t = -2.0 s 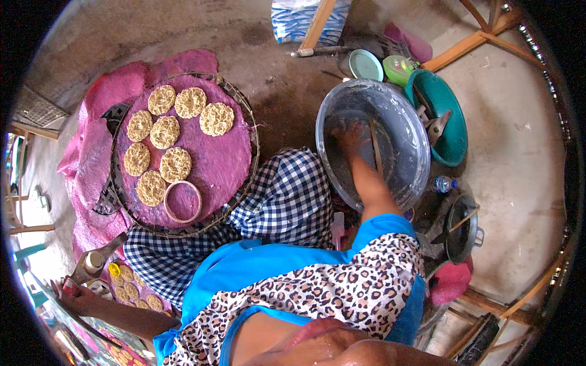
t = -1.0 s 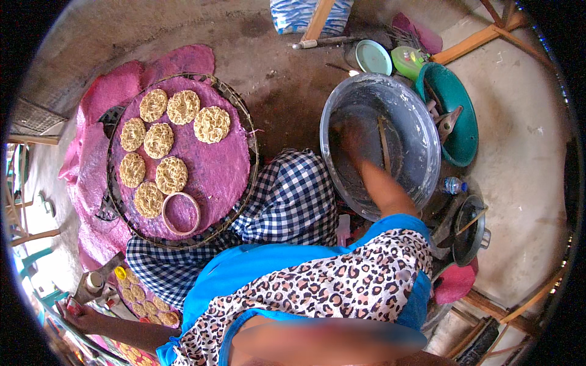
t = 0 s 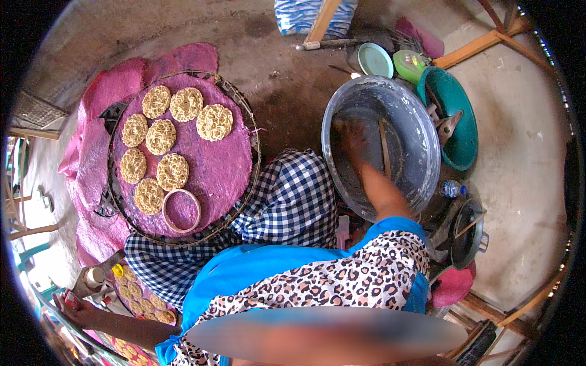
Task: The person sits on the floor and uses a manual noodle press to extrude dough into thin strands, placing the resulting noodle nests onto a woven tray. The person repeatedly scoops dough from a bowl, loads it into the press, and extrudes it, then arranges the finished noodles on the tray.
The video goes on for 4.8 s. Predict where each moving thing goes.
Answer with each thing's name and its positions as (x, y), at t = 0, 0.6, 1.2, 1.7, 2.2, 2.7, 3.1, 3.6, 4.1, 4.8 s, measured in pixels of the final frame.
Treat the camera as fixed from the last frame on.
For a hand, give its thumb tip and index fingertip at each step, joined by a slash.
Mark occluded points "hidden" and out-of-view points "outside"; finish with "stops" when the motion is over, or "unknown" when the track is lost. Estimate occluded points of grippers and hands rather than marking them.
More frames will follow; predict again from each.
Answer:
wooden press barrel with red can: (69, 303) (68, 303) (67, 303) (68, 285) (162, 239) (168, 251) (179, 240) (114, 244) (127, 258) (163, 203)
wooden press plunger: (92, 277) (93, 278) (97, 279) (104, 267) (126, 270) (156, 272) (189, 272) (165, 268) (211, 296) (246, 199)
pale piece of dough: (339, 124) (347, 122) (355, 124) (361, 121) (290, 189) (134, 275) (183, 253) (358, 123) (342, 164) (342, 164)
left hand: (64, 293)/(59, 294) (66, 293)/(60, 295) (67, 294)/(61, 295) (71, 279)/(62, 275) (177, 236)/(154, 211) (179, 241)/(147, 214) (193, 239)/(168, 208) (135, 236)/(114, 208) (141, 281)/(144, 223) (179, 211)/(164, 196)
right hand: (339, 129)/(350, 119) (350, 125)/(361, 114) (359, 119)/(368, 114) (362, 112)/(372, 106) (350, 228)/(367, 61) (148, 283)/(111, 227) (188, 268)/(169, 239) (370, 113)/(361, 110) (279, 170)/(259, 158) (231, 165)/(226, 126)

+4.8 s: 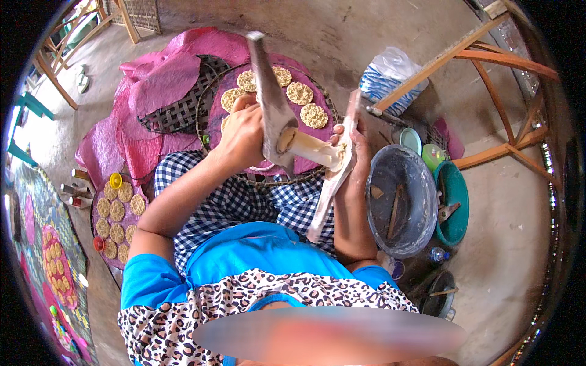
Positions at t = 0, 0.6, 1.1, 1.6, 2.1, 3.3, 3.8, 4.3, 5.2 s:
wooden press barrel with red can: (277, 128) (279, 140) (320, 126) (289, 157) (289, 152) (297, 152) (288, 150) (220, 136) (135, 127)
wooden press plunger: (337, 163) (308, 173) (370, 154) (326, 144) (317, 130) (318, 134) (311, 135) (228, 109) (142, 109)
left hand: (279, 144)/(287, 122) (267, 161)/(274, 148) (277, 146)/(346, 189) (285, 169)/(339, 193) (284, 160)/(329, 173) (296, 162)/(326, 188) (287, 167)/(315, 197) (235, 142)/(247, 144) (154, 130)/(162, 113)
right hand: (353, 131)/(351, 113) (314, 143)/(343, 89) (427, 66)/(384, 22) (314, 84)/(301, 82) (298, 85)/(294, 92) (290, 71)/(298, 91) (299, 64)/(290, 80) (283, 134)/(270, 124) (271, 174)/(287, 142)

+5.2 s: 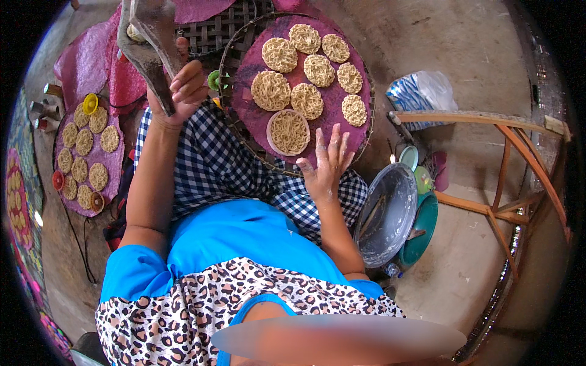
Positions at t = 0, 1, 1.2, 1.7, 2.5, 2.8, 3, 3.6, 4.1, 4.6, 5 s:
wooden press barrel with red can: (137, 48) (143, 47) (145, 47) (146, 46) (147, 45) (146, 45) (147, 45) (146, 47) (244, 42) (358, 156) (355, 146)
wooden press plunger: (157, 23) (162, 23) (163, 23) (165, 21) (167, 22) (165, 22) (166, 22) (167, 21) (289, 39) (382, 162) (380, 142)
pink ring mold: (288, 133) (288, 133) (288, 133) (288, 133) (288, 133) (288, 133) (288, 133) (290, 137) (330, 134) stops
left hand: (164, 57)/(187, 37) (172, 59)/(190, 39) (173, 59)/(192, 39) (170, 57)/(192, 39) (170, 59)/(195, 42) (170, 59)/(195, 42) (170, 57)/(196, 41) (167, 60)/(198, 45) (250, 75)/(305, 109) (364, 178)/(380, 213) (371, 164)/(377, 180)
right hand: (293, 161)/(320, 127) (296, 156)/(314, 132) (296, 160)/(313, 138) (291, 167)/(309, 137) (291, 175)/(299, 148) (289, 176)/(299, 149) (281, 175)/(298, 146) (275, 153)/(328, 118) (328, 146)/(365, 122) (393, 103)/(386, 94) (367, 78)/(372, 87)

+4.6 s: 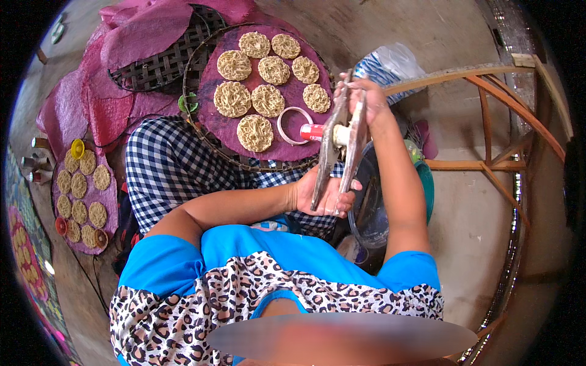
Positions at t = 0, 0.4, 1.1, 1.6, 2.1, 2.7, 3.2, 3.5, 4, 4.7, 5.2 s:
wooden press barrel with red can: (328, 139) (324, 131) (326, 122) (321, 127) (312, 121) (146, 52) (131, 62) (133, 60) (185, 44) (318, 143) (293, 127)
wooden press plunger: (353, 139) (346, 121) (343, 116) (336, 123) (327, 112) (160, 39) (141, 48) (143, 47) (204, 39) (335, 168) (302, 109)
pink ring mold: (296, 125) (296, 125) (296, 125) (296, 125) (296, 125) (296, 125) (295, 126) (297, 127) (330, 190) (327, 189) (324, 188)
left hand: (338, 158)/(360, 187) (340, 143)/(349, 156) (339, 142)/(342, 155) (330, 152)/(335, 169) (330, 152)/(320, 165) (173, 66)/(171, 81) (157, 75)/(155, 88) (158, 75)/(155, 89) (195, 84)/(200, 107) (299, 161)/(313, 144) (300, 131)/(312, 110)
right hand: (351, 82)/(342, 75) (321, 66)/(329, 73) (324, 64)/(329, 68) (317, 67)/(324, 71) (335, 99)/(312, 98) (287, 144)/(298, 123) (278, 141)/(322, 108) (282, 143)/(324, 109) (327, 202)/(348, 169) (367, 132)/(345, 115) (307, 153)/(332, 114)

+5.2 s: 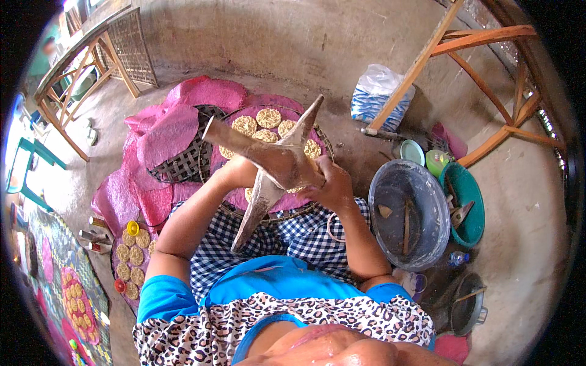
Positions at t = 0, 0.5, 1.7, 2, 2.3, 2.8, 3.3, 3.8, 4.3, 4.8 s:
wooden press barrel with red can: (273, 178) (275, 215) (307, 151) (306, 174) (309, 201) (301, 186) (319, 215) (276, 138) (388, 150) (381, 158)
wooden press plunger: (279, 163) (311, 194) (352, 191) (356, 186) (361, 179) (359, 174) (355, 182) (345, 162) (403, 198) (372, 208)
small clump of dough scraps: hidden hidden hidden hidden hidden (342, 197) (357, 204) (372, 211) (454, 188) (405, 157)
left hand: (279, 180)/(283, 160) (290, 222)/(305, 200) (336, 160)/(335, 149) (337, 176)/(339, 170) (341, 190)/(343, 187) (331, 182)/(330, 168) (326, 184)/(336, 178) (290, 131)/(291, 123) (407, 169)/(412, 148) (403, 169)/(407, 141)
right hand: (294, 195)/(308, 158) (329, 234)/(330, 209) (341, 212)/(348, 191) (339, 201)/(346, 186) (334, 198)/(336, 188) (354, 193)/(348, 186) (336, 193)/(346, 181) (375, 209)/(371, 201) (459, 206)/(476, 179) (393, 203)/(408, 161)

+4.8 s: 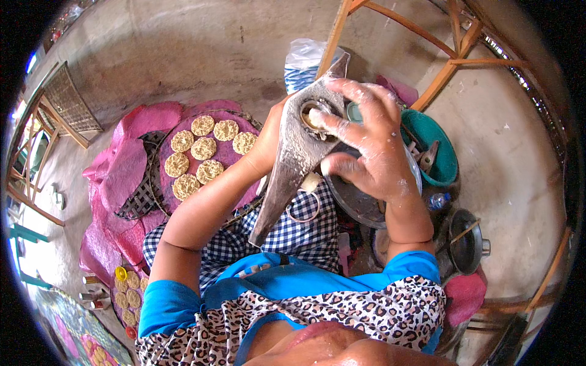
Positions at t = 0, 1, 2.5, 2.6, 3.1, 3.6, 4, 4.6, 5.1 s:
wooden press barrel with red can: (304, 128) (252, 112) (368, 173) (357, 173) (371, 189) hidden hidden hidden hidden
wooden press plunger: (311, 181) (323, 187) (366, 165) (351, 161) (370, 181) hidden hidden hidden hidden
small clump of dough scraps: (317, 118) (259, 107) hidden hidden hidden hidden hidden hidden hidden
dark woven lattice tray: (146, 183) (146, 183) (146, 183) (146, 183) (146, 183) (146, 182) (130, 174) (215, 115) (385, 132)
round pink liner sheet: (124, 176) (124, 176) (124, 176) (124, 176) (124, 176) (123, 176) (113, 173) (88, 196) (88, 196)
left hand: (331, 131)/(329, 102) (283, 118)/(281, 102) (173, 186)/(164, 171) (164, 190)/(157, 176) (122, 211)/(121, 205) (133, 215)/(131, 224) (119, 193)/(120, 190) (171, 170)/(168, 153) (265, 195)/(264, 187)
right hand: (317, 170)/(325, 121) (340, 155)/(299, 153) (346, 156)/(360, 143) (342, 166)/(353, 155) (357, 167)/(359, 159) (333, 154)/(333, 142) (303, 158)/(299, 147) (306, 118)/(274, 105) (410, 170)/(420, 148)

